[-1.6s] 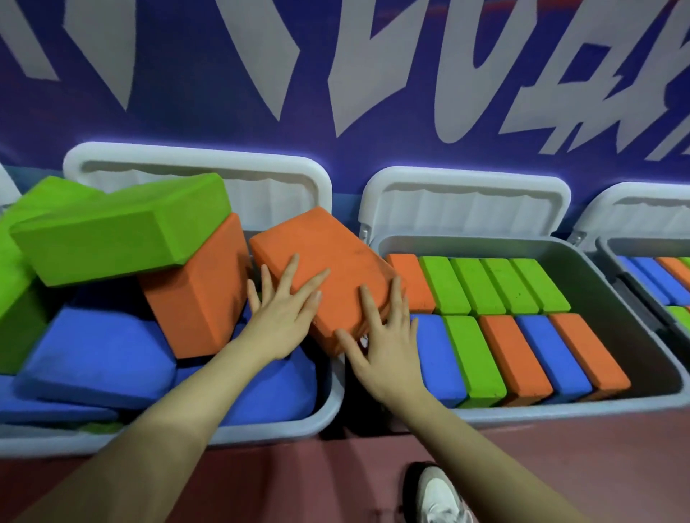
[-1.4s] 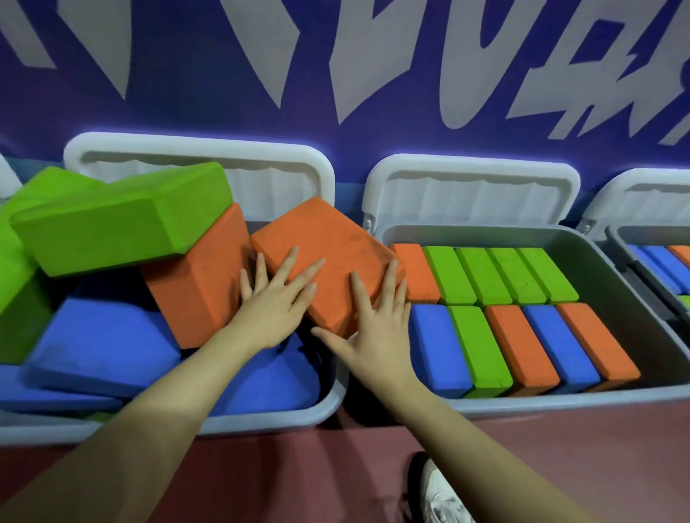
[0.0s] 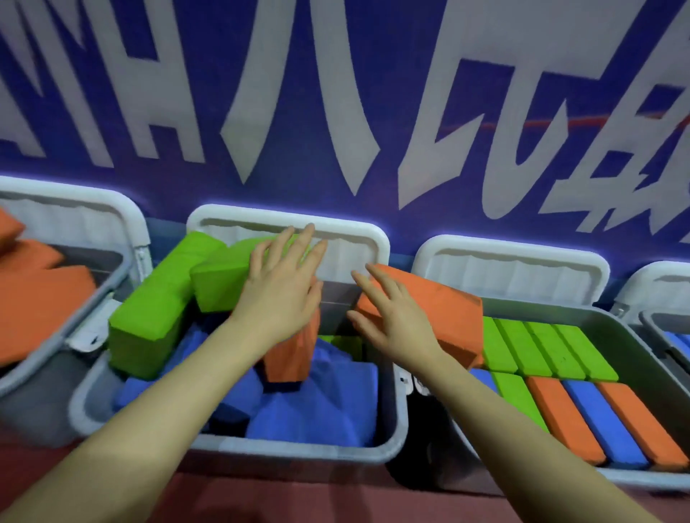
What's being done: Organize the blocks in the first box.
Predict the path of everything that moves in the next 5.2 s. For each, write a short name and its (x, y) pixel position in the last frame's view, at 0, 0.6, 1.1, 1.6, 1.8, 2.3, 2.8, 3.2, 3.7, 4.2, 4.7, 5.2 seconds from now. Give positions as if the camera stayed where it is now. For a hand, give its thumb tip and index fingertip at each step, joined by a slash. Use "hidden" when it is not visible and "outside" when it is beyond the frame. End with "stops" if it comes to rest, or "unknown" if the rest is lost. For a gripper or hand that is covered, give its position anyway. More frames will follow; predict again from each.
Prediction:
green foam block: (229, 275) (248, 271) (263, 260) (400, 263) (429, 281) (433, 313) (419, 322) stops
green foam block: (162, 302) (175, 283) (172, 269) (278, 214) (339, 213) (430, 237) (437, 254) (447, 253) (443, 256) (428, 274) stops
orange foam block: (291, 347) (291, 347) (291, 347) (291, 347) (291, 347) (291, 347) (291, 347) (291, 347) (291, 347) (286, 322) (297, 319) (303, 271)
blue foam block: (221, 377) (221, 377) (221, 377) (221, 377) (221, 377) (221, 377) (221, 377) (221, 377) (221, 377) (219, 350) (231, 344) (227, 254)
left hand: (314, 285)/(313, 253) (180, 334)/(150, 280) (169, 311)/(160, 294) (291, 252)/(289, 227) (355, 248)/(355, 228) (435, 288)/(461, 251) (402, 311)/(412, 241) (432, 295)/(421, 269) (351, 288)/(347, 266) (213, 334)/(202, 300) (232, 364)/(209, 323) (233, 276)/(224, 255)
right hand: (350, 310)/(353, 275) (244, 315)/(235, 255) (263, 323)/(251, 264) (392, 320)/(400, 263) (416, 336)/(427, 284) (484, 292)/(487, 261) (423, 305)/(443, 260) (457, 288)/(464, 265) (412, 280)/(425, 256) (256, 335)/(258, 294) (262, 331)/(271, 298) (275, 267)/(285, 233)

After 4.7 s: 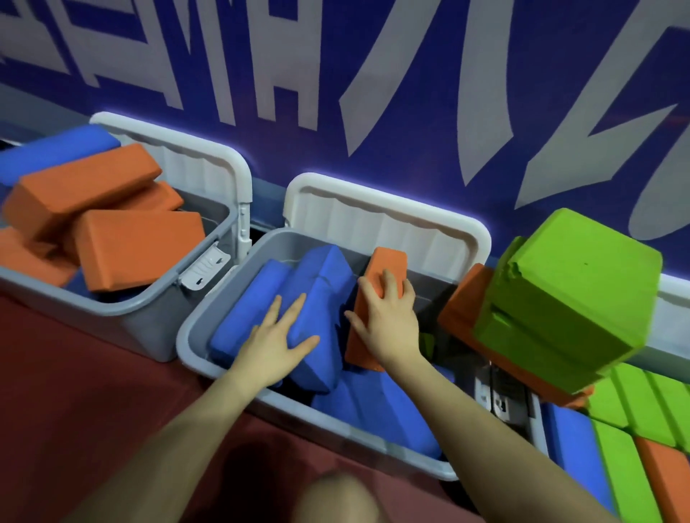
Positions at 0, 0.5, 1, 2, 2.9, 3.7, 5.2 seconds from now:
orange foam block: (377, 304) (400, 258) (585, 185) (593, 287) (614, 261) stops
blue foam block: (315, 315) (333, 228) (549, 83) outside outside (556, 182) (556, 182)
blue foam block: (246, 311) (246, 311) (246, 311) (246, 311) (246, 311) (269, 316) (305, 284)
left hand: (317, 337)/(302, 292) (343, 256)/(334, 231) (544, 153)/(561, 105) outside (534, 157)/(537, 99) (264, 295)/(261, 276) (312, 278)/(313, 245)
right hand: (350, 312)/(363, 281) (388, 255)/(406, 221) (658, 159)/outside outside (647, 155)/(658, 100) (307, 307)/(303, 289) (294, 321)/(346, 281)

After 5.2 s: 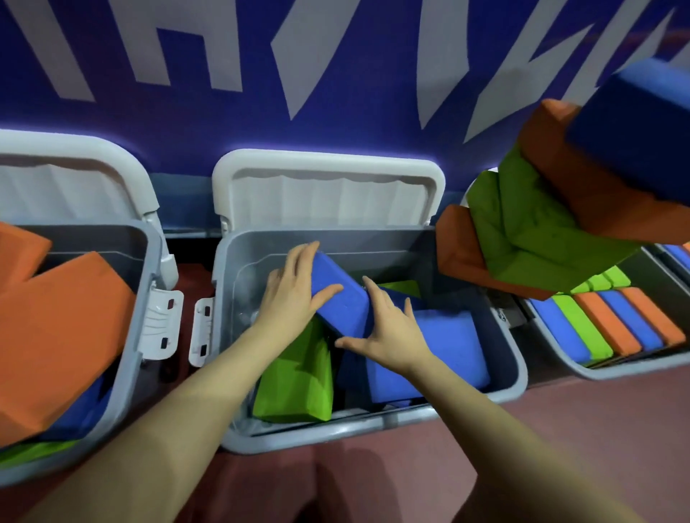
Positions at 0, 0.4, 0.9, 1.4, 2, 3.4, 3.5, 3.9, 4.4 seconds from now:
blue foam block: (340, 297) (356, 285) (364, 286) (370, 289) (361, 285) (320, 313) (316, 301) (310, 301) (325, 303)
green foam block: (296, 375) (296, 375) (311, 358) (284, 350) (278, 351) (280, 344) (286, 337) (277, 333) (292, 325)
left hand: (338, 286)/(314, 246) (339, 271)/(332, 233) (330, 375)/(324, 340) (304, 369)/(281, 332) (299, 320)/(282, 304) (296, 294)/(271, 294) (300, 285)/(278, 286) (281, 317)/(264, 293) (309, 341)/(282, 300)
right hand: (336, 338)/(367, 272) (352, 323)/(360, 268) (366, 321)/(383, 271) (371, 323)/(391, 275) (355, 316)/(377, 267) (310, 343)/(324, 303) (300, 354)/(310, 305) (289, 357)/(300, 316) (321, 342)/(322, 317)

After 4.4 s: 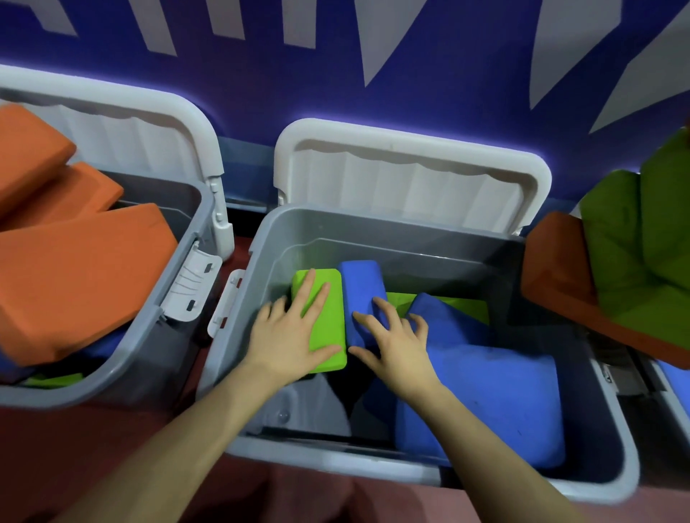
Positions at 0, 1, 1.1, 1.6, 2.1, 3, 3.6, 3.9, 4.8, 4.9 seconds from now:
blue foam block: (364, 302) (366, 293) (363, 291) (359, 284) stops
green foam block: (320, 318) (318, 313) (317, 303) (310, 280) (316, 275) stops
blue foam block: (483, 404) (483, 404) (483, 404) (483, 404) (483, 404) (474, 402) (480, 406) (483, 404) (269, 343) (240, 364)
left hand: (337, 341)/(319, 288) (342, 322)/(336, 269) (339, 310)/(331, 261) (330, 310)/(317, 276) (331, 299)/(327, 272) (419, 358)/(423, 320) (419, 388)/(429, 355) (429, 399)/(430, 340) (342, 257)/(336, 199) (279, 244)/(284, 188)
right hand: (349, 346)/(357, 318) (341, 337)/(354, 280) (338, 333)/(355, 277) (334, 336)/(351, 291) (330, 332)/(352, 283) (430, 380)/(443, 356) (438, 391)/(453, 354) (446, 394)/(454, 361) (352, 299)/(366, 234) (295, 315)/(319, 240)

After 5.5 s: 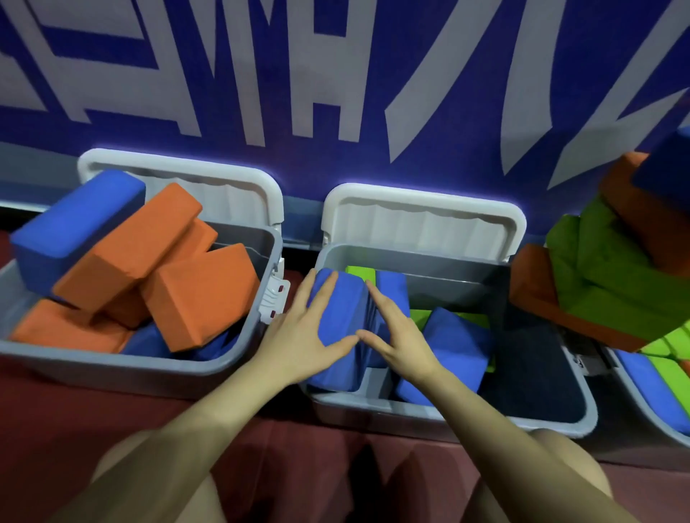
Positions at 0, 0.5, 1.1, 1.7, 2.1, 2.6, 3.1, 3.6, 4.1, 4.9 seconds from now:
blue foam block: (336, 329) (344, 329) (354, 350) (354, 355) (357, 357) (355, 353) (351, 362) stops
blue foam block: (447, 356) (447, 356) (447, 356) (447, 356) (447, 356) (447, 356) (442, 367) (432, 368) (434, 375) (435, 353)
left hand: (361, 338)/(334, 266) (378, 303)/(350, 258) (378, 336)/(354, 292) (373, 340)/(349, 319) (372, 323)/(353, 304) (368, 322)/(357, 293) (375, 329)/(376, 313) (381, 323)/(379, 302) (384, 331)/(384, 306) (417, 335)/(428, 315)
right hand: (353, 329)/(365, 279) (379, 300)/(369, 277) (386, 302)/(375, 289) (366, 300)/(355, 283) (366, 298)/(357, 283) (369, 294)/(364, 277) (421, 330)/(432, 307) (417, 344)/(419, 317) (429, 371)/(422, 346) (436, 358)/(436, 337)

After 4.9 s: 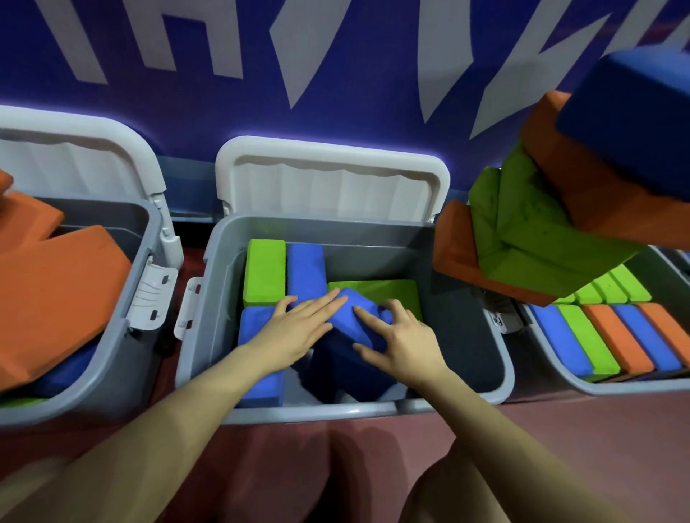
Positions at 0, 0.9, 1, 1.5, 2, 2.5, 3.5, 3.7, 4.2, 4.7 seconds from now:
blue foam block: (354, 340) (318, 338) (314, 339) (312, 345) (313, 351) (307, 353) (303, 358) stops
green foam block: (379, 298) (379, 298) (379, 298) (379, 298) (379, 298) (379, 298) (379, 298) (370, 304) (372, 310) (381, 326)
left hand: (330, 324)/(345, 296) (300, 291)/(319, 264) (294, 292)/(310, 265) (269, 333)/(271, 303) (270, 324)/(269, 297) (272, 310)/(268, 292) (321, 309)/(317, 286) (313, 312)/(308, 288) stops
right hand: (353, 347)/(355, 320) (304, 336)/(325, 287) (298, 348)/(316, 293) (287, 353)/(310, 308) (295, 318)/(305, 298) (287, 310)/(294, 282) (344, 299)/(343, 283) (328, 295)/(328, 277) (332, 311)/(324, 293) (351, 373)/(343, 329)

